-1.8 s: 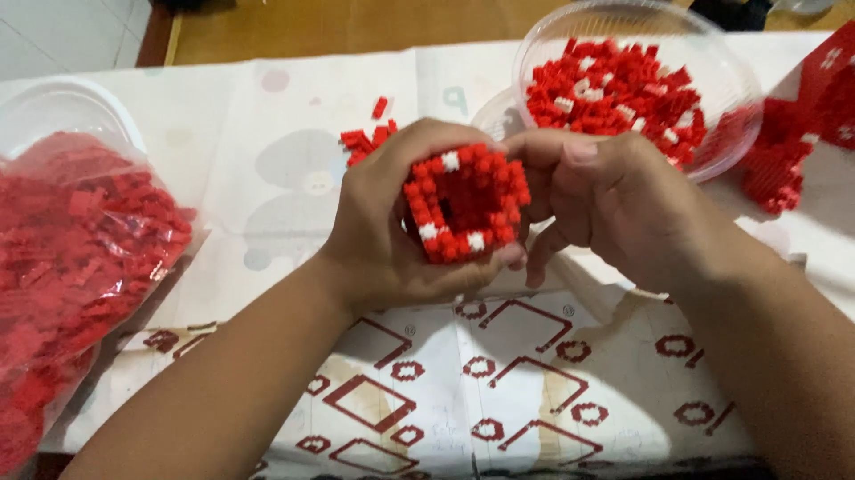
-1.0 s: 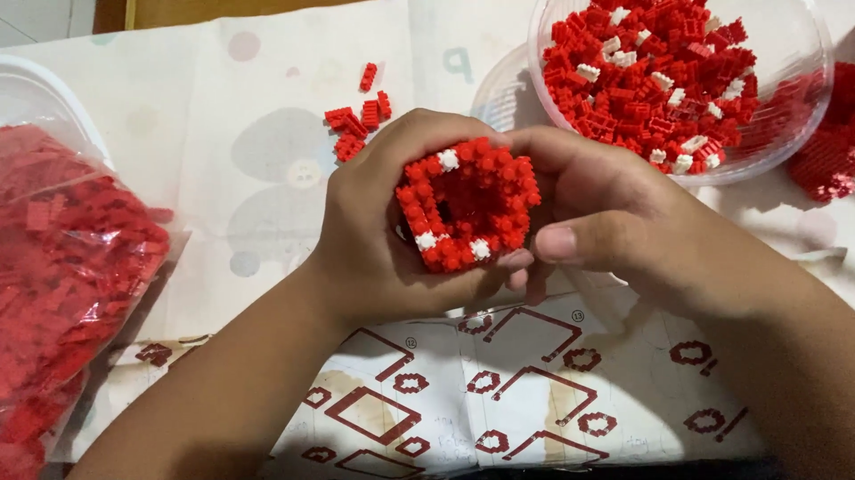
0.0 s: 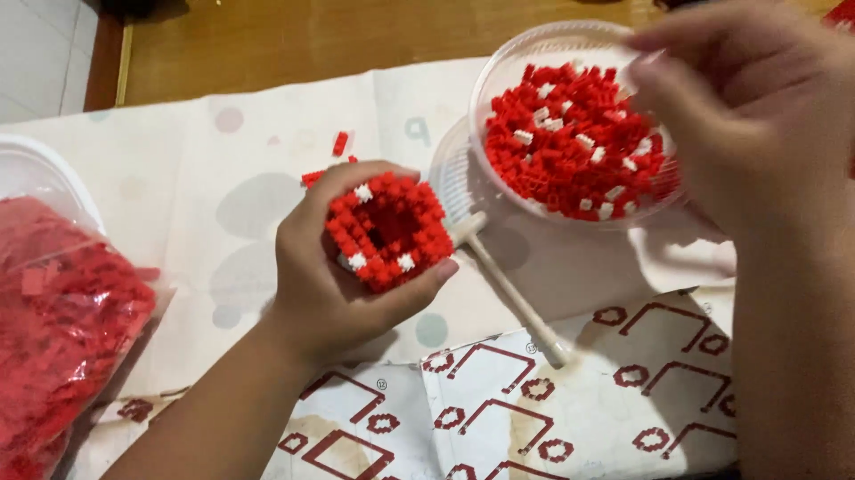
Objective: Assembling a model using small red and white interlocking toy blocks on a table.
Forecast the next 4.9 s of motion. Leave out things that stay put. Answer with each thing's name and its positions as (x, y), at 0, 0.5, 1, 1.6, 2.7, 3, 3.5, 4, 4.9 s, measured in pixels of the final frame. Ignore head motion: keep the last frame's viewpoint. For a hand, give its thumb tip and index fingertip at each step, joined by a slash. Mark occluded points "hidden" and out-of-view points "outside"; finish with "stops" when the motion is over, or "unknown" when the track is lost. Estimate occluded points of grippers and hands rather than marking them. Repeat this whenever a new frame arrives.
hollow red and white block model: (387, 231) (399, 240) (416, 254) (415, 252) (425, 316) (423, 332) (425, 332) (425, 329) (430, 325)
left hand: (448, 266)/(395, 177) (454, 275)/(407, 188) (468, 293)/(427, 200) (469, 297)/(429, 196) (448, 402)/(473, 290) (430, 417)/(470, 316) (429, 403)/(463, 329) (432, 400)/(476, 316) (448, 385)/(474, 326)
right hand: (642, 59)/(632, 40) (562, 166)/(561, 142) (578, 149)/(568, 145) (510, 229)/(522, 197) (462, 371)/(458, 356) (474, 384)/(492, 303) (482, 385)/(498, 298) (475, 384)/(496, 307) (467, 380)/(460, 352)

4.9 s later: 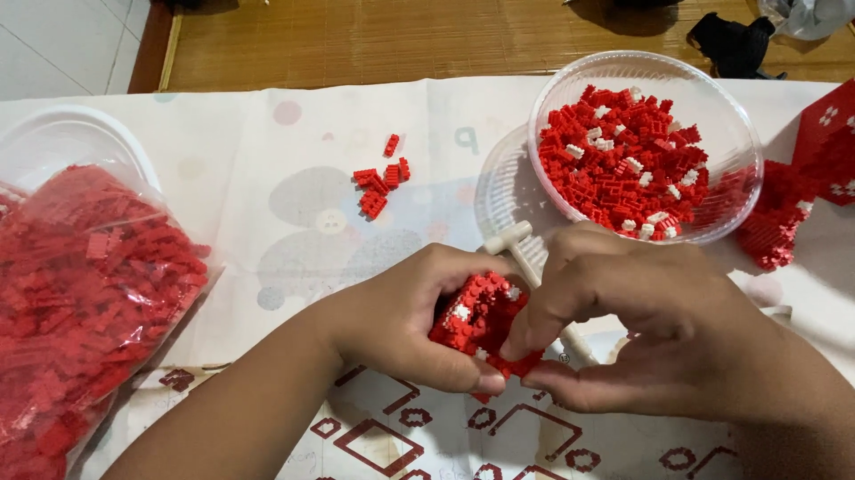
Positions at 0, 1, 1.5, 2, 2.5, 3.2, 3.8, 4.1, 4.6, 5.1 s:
hollow red and white block model: (486, 327) (486, 323) (491, 284) (474, 224) (457, 208) (493, 242) (501, 251) (478, 260) (469, 266) (473, 273)
left hand: (501, 386)/(525, 332) (498, 390)/(531, 325) (490, 333)/(520, 247) (449, 184)/(473, 169) (442, 217)/(449, 164) (512, 285)/(504, 194) (527, 312)/(508, 198) (486, 289)/(499, 214) (490, 290)/(502, 243) (491, 297)/(506, 255)
right hand: (522, 383)/(521, 354) (535, 382)/(508, 361) (554, 350)/(557, 242) (600, 197)/(567, 165) (547, 263)/(542, 224) (532, 258)/(512, 214) (540, 260)/(508, 208) (569, 268)/(491, 247) (530, 283)/(491, 284) (535, 296)/(490, 293)

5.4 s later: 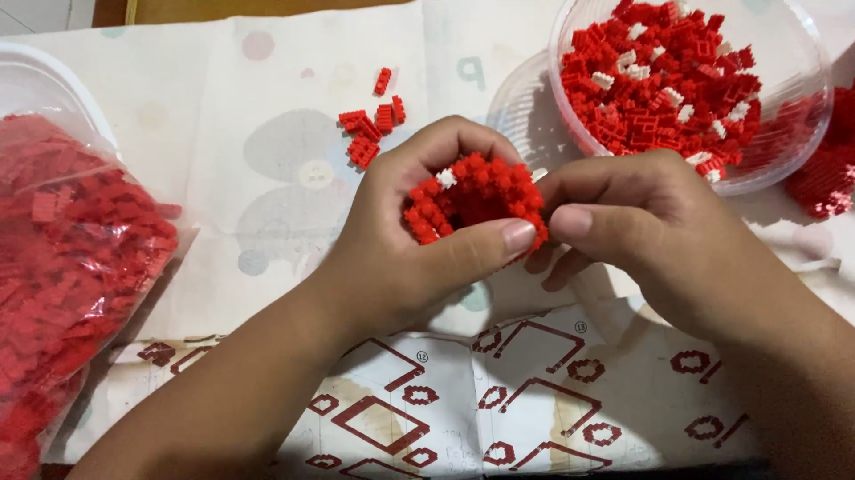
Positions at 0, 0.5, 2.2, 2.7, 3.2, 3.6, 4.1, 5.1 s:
hollow red and white block model: (476, 207) (470, 188) (437, 111) (430, 88) (457, 109) (456, 110) (478, 127) (491, 113)
left hand: (529, 233)/(518, 186) (521, 213)/(509, 165) (476, 104)/(459, 85) (487, 129)/(428, 62) (497, 155)/(464, 73) (493, 151)/(467, 81) (524, 183)/(488, 72) (494, 203)/(466, 38)
right hand: (551, 223)/(510, 241) (528, 192)/(538, 252) (710, 68)/(704, 71) (709, 61)/(698, 43) (674, 103)/(651, 92) (664, 103)/(665, 120) (649, 105)/(647, 112) (674, 67)/(678, 32)

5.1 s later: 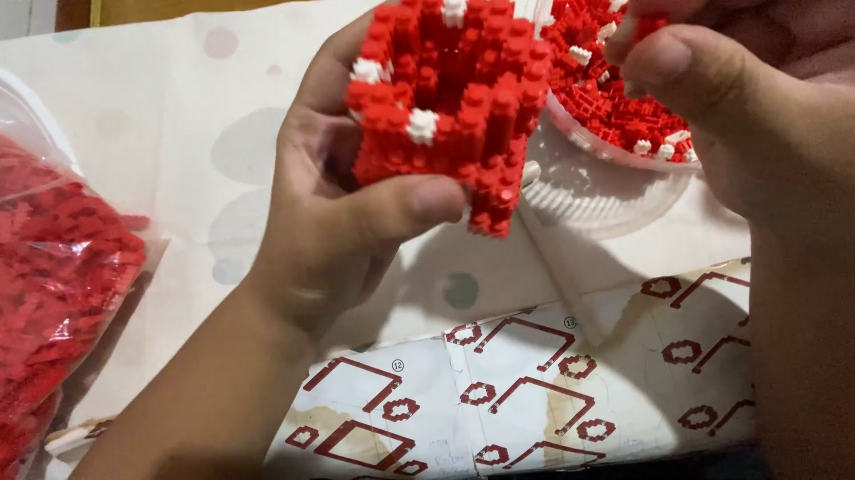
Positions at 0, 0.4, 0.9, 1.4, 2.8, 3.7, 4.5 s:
hollow red and white block model: (450, 107) (447, 109) (440, 93) (477, 135) (475, 173) (474, 170) (473, 165)
small red brick: (651, 25) (652, 52) hidden hidden hidden hidden hidden
left hand: (457, 204)/(422, 26) (407, 146)/(440, 36) (373, 119)/(403, 36) (434, 156)/(453, 57) (458, 270)/(444, 83) (466, 267)/(446, 90) (485, 244)/(422, 111)
right hand: (648, 46)/(652, 8) (639, 82)/(652, 40) unknown

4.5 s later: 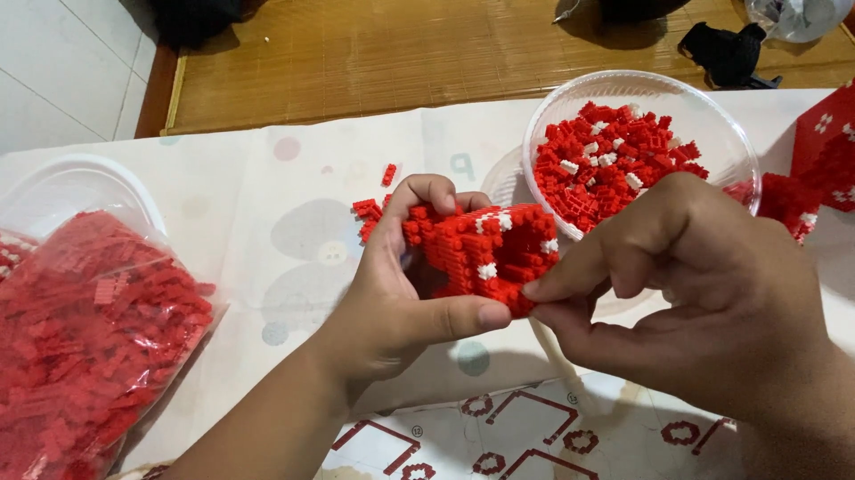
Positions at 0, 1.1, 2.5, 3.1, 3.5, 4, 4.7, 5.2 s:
hollow red and white block model: (484, 256) (443, 221) (545, 266) (536, 240) (517, 218) (512, 225) (501, 217) (512, 225)
left hand: (493, 315)/(446, 215) (488, 269)/(420, 198) (523, 312)/(514, 220) (510, 294)/(484, 200) (505, 270)/(491, 183) (510, 288)/(487, 177) (496, 274)/(475, 172) (515, 283)/(487, 180)
right hand: (532, 317)/(639, 287) (474, 291)/(465, 189) (606, 327)/(590, 208) (591, 224)/(542, 204) (566, 227)/(533, 174) (553, 238)/(533, 172) (636, 189)/(529, 173) (565, 232)/(538, 173)

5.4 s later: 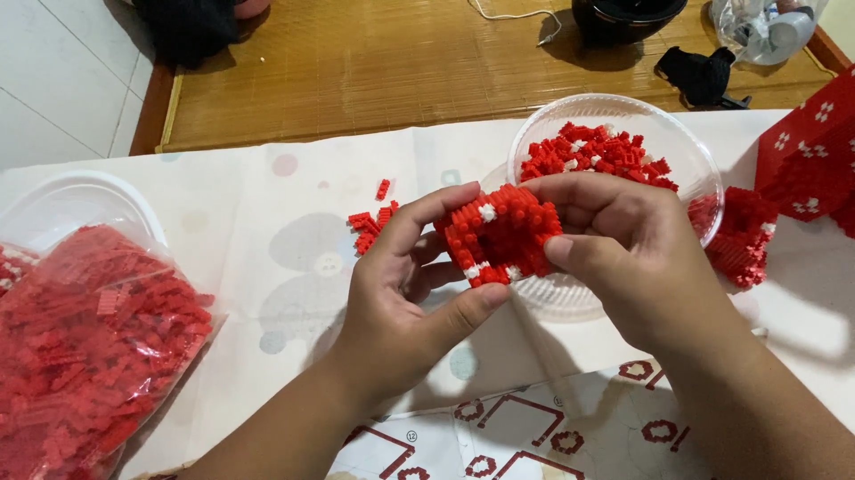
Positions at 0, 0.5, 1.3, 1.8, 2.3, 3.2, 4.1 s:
hollow red and white block model: (498, 236) (465, 248) (465, 277) (466, 278) (465, 278) (463, 258) (447, 267)
left hand: (503, 290)/(477, 194) (472, 272)/(475, 223) (476, 291)/(477, 243) (476, 295)/(482, 248) (478, 295)/(481, 248) (498, 292)/(488, 239) (486, 288)/(468, 251)
right hand: (550, 243)/(519, 190) (523, 264)/(498, 217) (506, 296)/(477, 242) (511, 294)/(480, 246) (510, 296)/(479, 245) (571, 253)/(494, 226) (532, 234)/(464, 229)

